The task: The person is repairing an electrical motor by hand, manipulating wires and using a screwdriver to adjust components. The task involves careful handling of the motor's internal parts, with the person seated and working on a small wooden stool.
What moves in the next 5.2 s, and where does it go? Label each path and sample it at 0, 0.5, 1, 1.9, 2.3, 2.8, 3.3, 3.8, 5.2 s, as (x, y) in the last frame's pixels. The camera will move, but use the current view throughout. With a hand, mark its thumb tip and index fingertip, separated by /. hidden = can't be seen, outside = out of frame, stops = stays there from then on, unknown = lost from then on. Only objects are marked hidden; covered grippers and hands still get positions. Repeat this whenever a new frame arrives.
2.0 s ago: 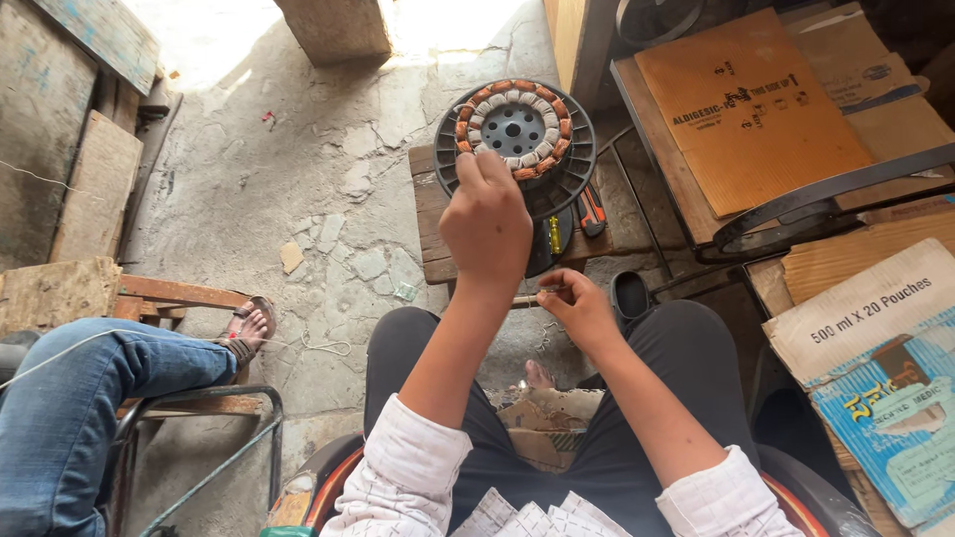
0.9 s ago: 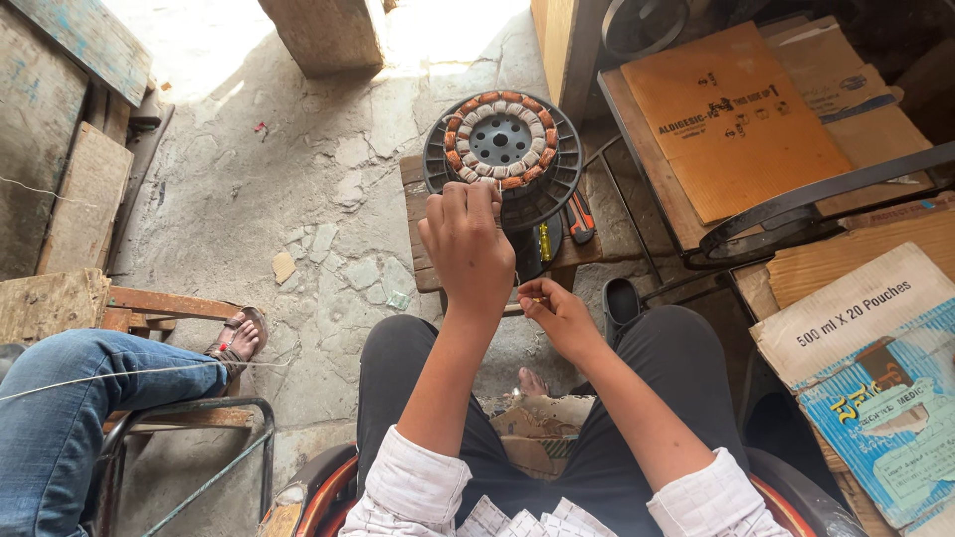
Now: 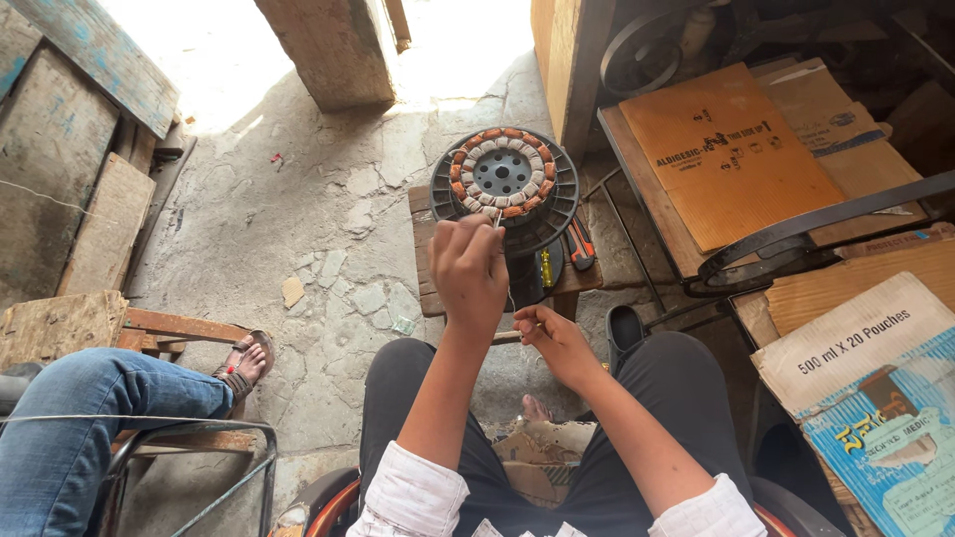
white binding string: (509, 288) (506, 271) (508, 249) (516, 260) (524, 275) (521, 280) (521, 283) (517, 276) (525, 271)
left hand: (502, 229)/(492, 244) (483, 245)/(483, 225) (503, 264)/(497, 263) (534, 311)/(529, 291) (553, 370)/(548, 345) (544, 371)/(535, 365) (559, 382)/(528, 382) (527, 338)/(521, 340) (529, 336)/(527, 334)
right hand: (512, 315)/(509, 311) (513, 325)/(512, 317) (514, 337)/(515, 328) (514, 332)/(512, 322) (531, 316)/(522, 314) (539, 324)/(537, 325) (535, 331)/(534, 330) (524, 351)/(531, 350) (530, 330)/(530, 347)

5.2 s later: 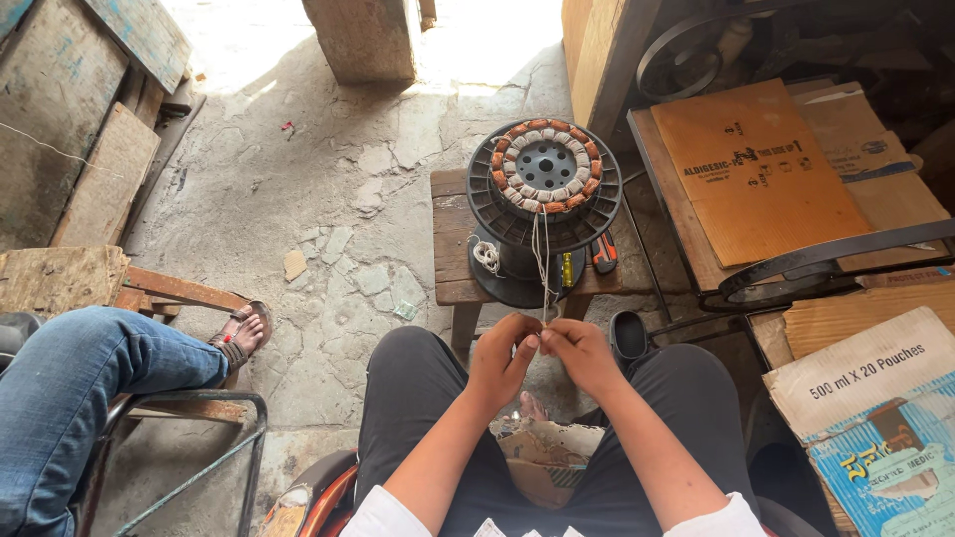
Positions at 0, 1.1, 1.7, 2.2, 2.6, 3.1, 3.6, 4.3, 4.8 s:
left hand: (541, 335)/(538, 332) (549, 344)/(548, 337) (549, 352)/(550, 349) (542, 337)/(541, 321) (545, 345)/(544, 340) (555, 350)/(555, 338) (541, 329)/(542, 323) (544, 353)/(549, 337) (547, 341)/(547, 334)
right hand: (540, 329)/(538, 345) (543, 319)/(544, 329) (547, 320)/(542, 307) (536, 335)/(538, 333) (548, 334)/(539, 319) (542, 321)/(541, 319) (529, 342)/(533, 331) (543, 322)/(537, 320) (535, 372)/(543, 361)

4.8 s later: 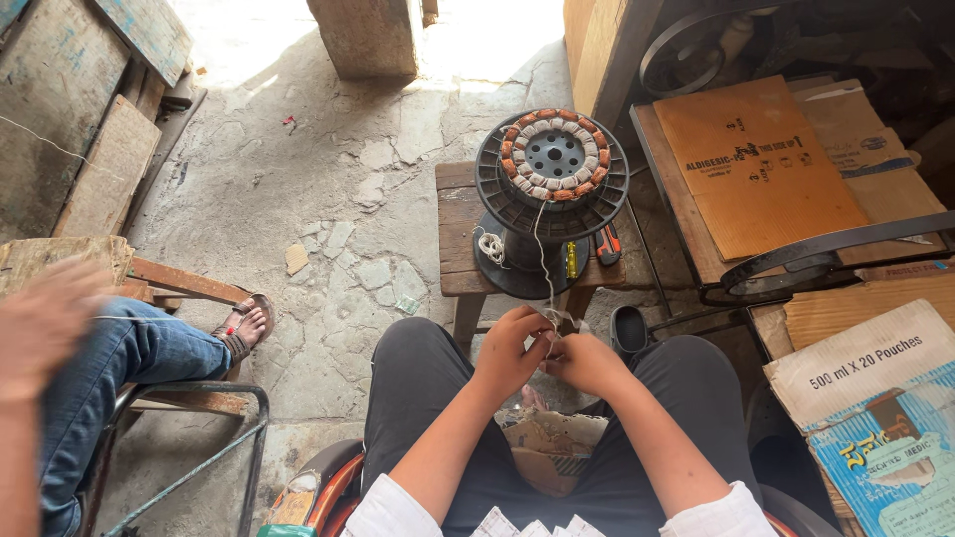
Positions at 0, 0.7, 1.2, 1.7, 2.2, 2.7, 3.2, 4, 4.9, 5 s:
white binding string: (546, 273) (534, 288) (545, 314) (533, 294) (535, 267) (541, 282) (537, 265) stops
left hand: (550, 332)/(551, 325) (536, 207)/(527, 201) (520, 196)/(520, 194) (534, 195)/(523, 185) (528, 200)/(519, 209) (536, 213)/(544, 209) (542, 226)/(534, 228) (542, 340)/(536, 329) (527, 333)/(528, 314) (530, 331)/(532, 317)
right hand: (538, 364)/(545, 353) (545, 340)/(551, 325) (533, 346)/(542, 326) (521, 361)/(526, 333) (522, 358)/(522, 333) (522, 358)/(523, 334) (522, 353)/(521, 334) (531, 336)/(526, 324) (540, 331)/(539, 330) (533, 338)/(532, 334)

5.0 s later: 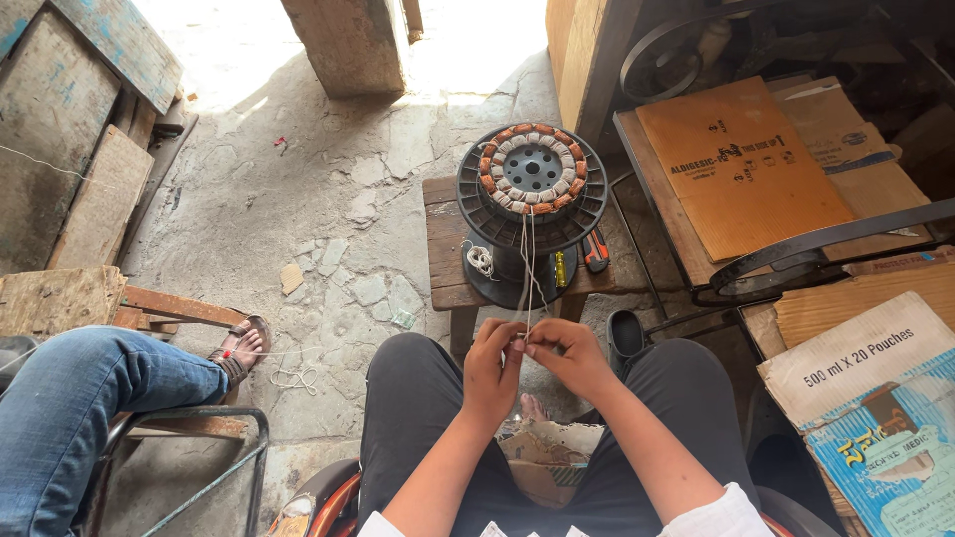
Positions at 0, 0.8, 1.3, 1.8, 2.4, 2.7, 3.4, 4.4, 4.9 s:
left hand: (524, 342)/(525, 327) (541, 362)/(539, 355) (531, 343)/(529, 335) (535, 362)/(534, 354) (535, 351)/(530, 351) (540, 370)/(536, 359) (530, 351)/(532, 350) (536, 347)/(534, 344) (541, 377)/(540, 370)
right hand: (528, 348)/(527, 344) (537, 325)/(532, 331) (522, 352)/(522, 346) (529, 336)/(526, 336) (538, 342)/(530, 331) (527, 341)/(525, 341) (534, 346)/(524, 335) (529, 352)/(530, 346) (536, 331)/(527, 339)

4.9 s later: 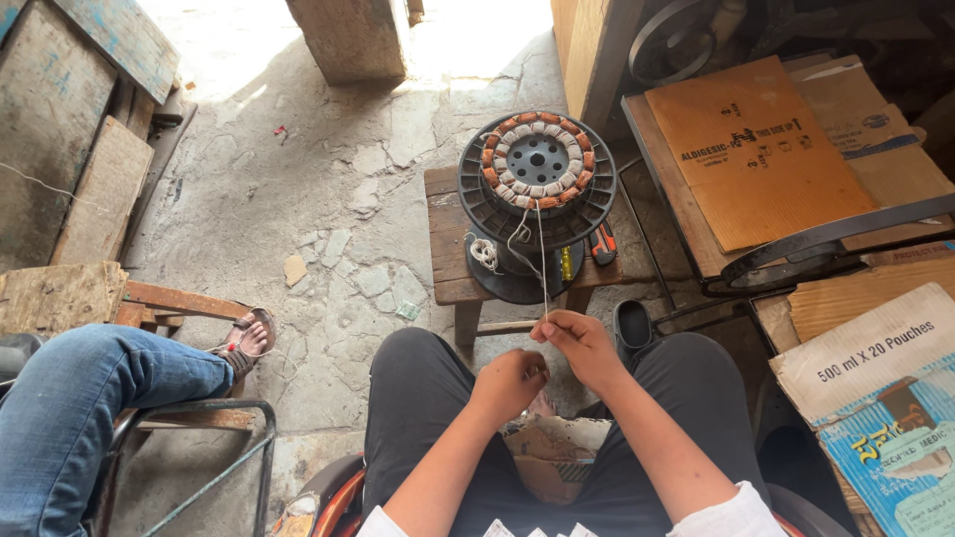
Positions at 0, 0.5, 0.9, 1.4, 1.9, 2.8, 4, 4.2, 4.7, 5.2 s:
white binding string: (540, 268) (537, 269) (535, 268) (524, 273) (519, 245) (523, 213) (529, 269) (535, 267) stops
left hand: (547, 370)/(546, 363) (527, 337)/(532, 320) (536, 340)/(532, 341) (521, 339)/(516, 326) (519, 270)/(519, 263) (525, 210)/(509, 204) (546, 344)/(538, 332) (554, 363)/(550, 347) (558, 347)/(551, 332) (543, 333)/(541, 333)
right hand: (542, 324)/(532, 332) (536, 338)/(533, 345) (534, 339)/(531, 335) (540, 347)/(548, 343) (542, 370)/(557, 351) (520, 388)/(522, 367) (525, 353)/(528, 342) (541, 323)/(532, 314) (561, 330)/(559, 333) (533, 345)/(531, 329)

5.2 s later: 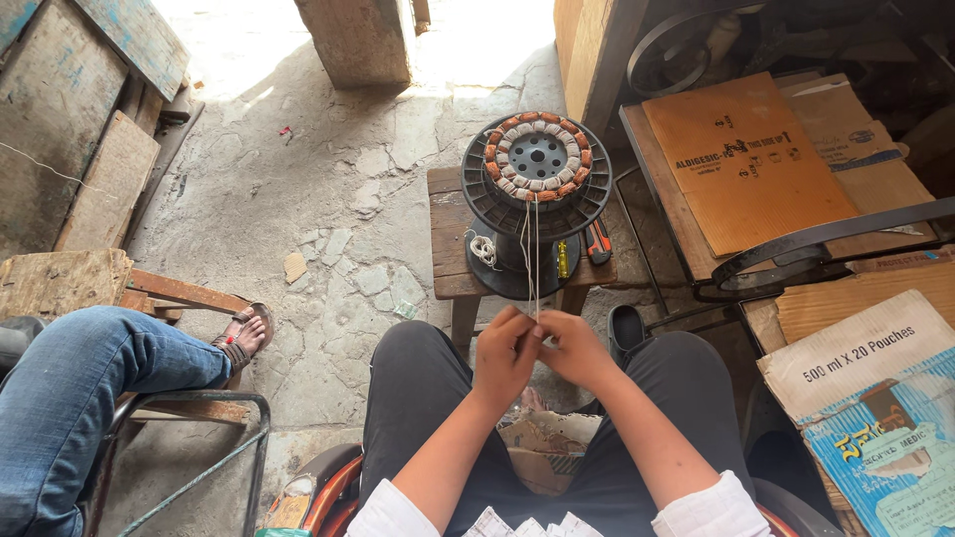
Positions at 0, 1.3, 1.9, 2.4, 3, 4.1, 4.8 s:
white binding string: (533, 261) (544, 267) (543, 266) (545, 264) (540, 261) (542, 264) (532, 234)
left hand: (538, 329)/(537, 330) (554, 332)/(550, 334) (542, 340)/(542, 335) (552, 327)/(547, 335) (542, 339)/(550, 326) (526, 327)/(526, 311) (530, 238)/(519, 252)
right hand: (528, 343)/(526, 327) (543, 354)/(542, 347) (537, 333)/(531, 336) (543, 348)/(540, 344) (538, 317)/(531, 327) (545, 360)/(551, 351) (530, 368)/(544, 345)

